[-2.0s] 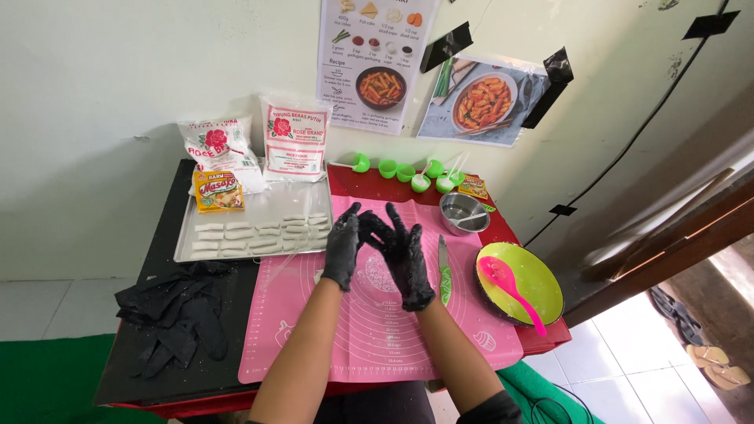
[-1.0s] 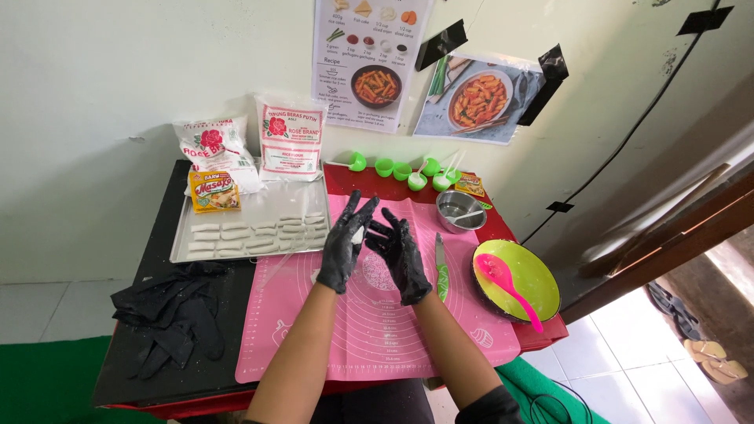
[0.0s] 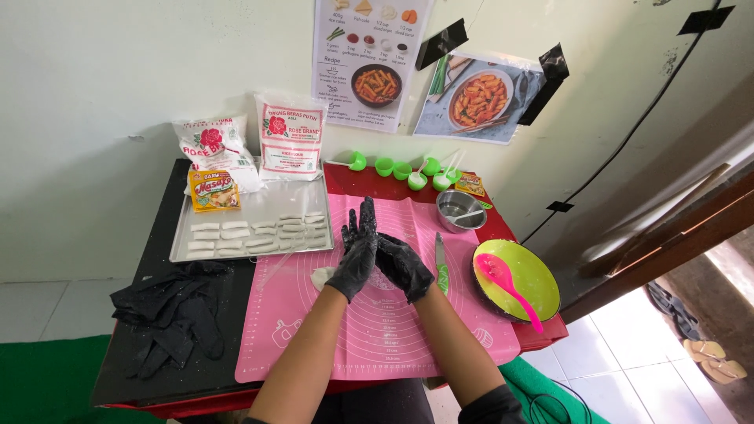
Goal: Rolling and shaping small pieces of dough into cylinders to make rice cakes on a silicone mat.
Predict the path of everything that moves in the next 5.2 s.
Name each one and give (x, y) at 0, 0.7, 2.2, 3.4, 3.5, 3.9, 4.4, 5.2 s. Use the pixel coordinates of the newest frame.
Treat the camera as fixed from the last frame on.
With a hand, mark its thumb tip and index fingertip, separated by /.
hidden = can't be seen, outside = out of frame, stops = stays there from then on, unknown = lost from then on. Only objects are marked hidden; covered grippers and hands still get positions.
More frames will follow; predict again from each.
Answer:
small white dough piece: (386, 237) (384, 230) (396, 239) (411, 239) (414, 241) (410, 246) (387, 247) (392, 245)
left hand: (375, 238)/(377, 214) (337, 211)/(366, 206) (377, 256)/(386, 241) (385, 251)/(403, 234) (395, 249)/(409, 239) (402, 246)/(404, 228) (288, 207)/(309, 188) (271, 206)/(304, 186)
right hand: (372, 232)/(366, 229) (376, 228)/(382, 214) (408, 219)/(385, 202) (420, 216)/(408, 200) (419, 216)/(409, 200) (430, 223)/(398, 215) (411, 202)/(382, 209) (386, 247)/(392, 242)

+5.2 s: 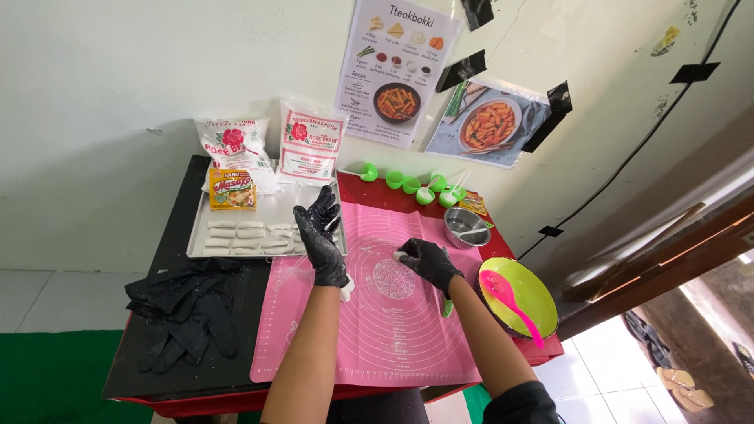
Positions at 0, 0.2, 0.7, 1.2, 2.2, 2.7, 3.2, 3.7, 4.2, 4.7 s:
small white dough piece: (401, 256) (401, 258) (407, 244) (398, 254) (404, 251) (418, 249) (391, 269) hidden hidden hidden
right hand: (395, 257)/(400, 253) (395, 267)/(394, 247) (405, 240)/(401, 230) (393, 255)/(388, 242) (398, 257)/(397, 246) (408, 250)/(411, 245) (395, 252)/(390, 249) (365, 234)/(377, 208) (361, 248)/(363, 218) (362, 267)/(357, 236)

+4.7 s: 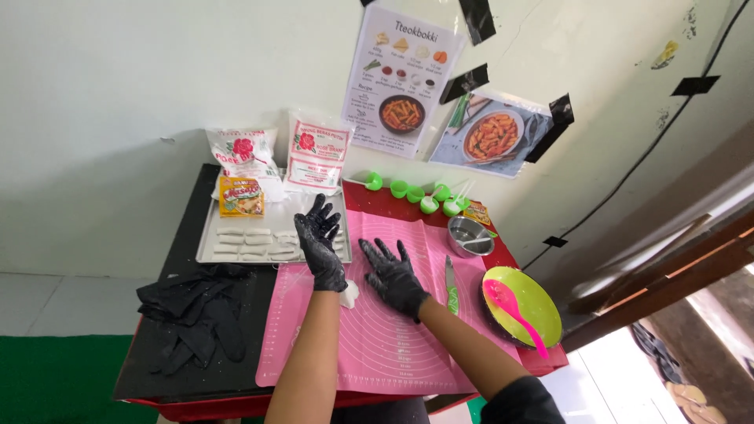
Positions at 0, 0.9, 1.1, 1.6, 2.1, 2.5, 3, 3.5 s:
right hand: (364, 275)/(360, 244) (367, 316)/(365, 266) (367, 299)/(364, 258) (355, 226)/(362, 203) (370, 294)/(367, 263) (357, 245)/(365, 215) (357, 237)/(363, 211) (364, 279)/(365, 243)

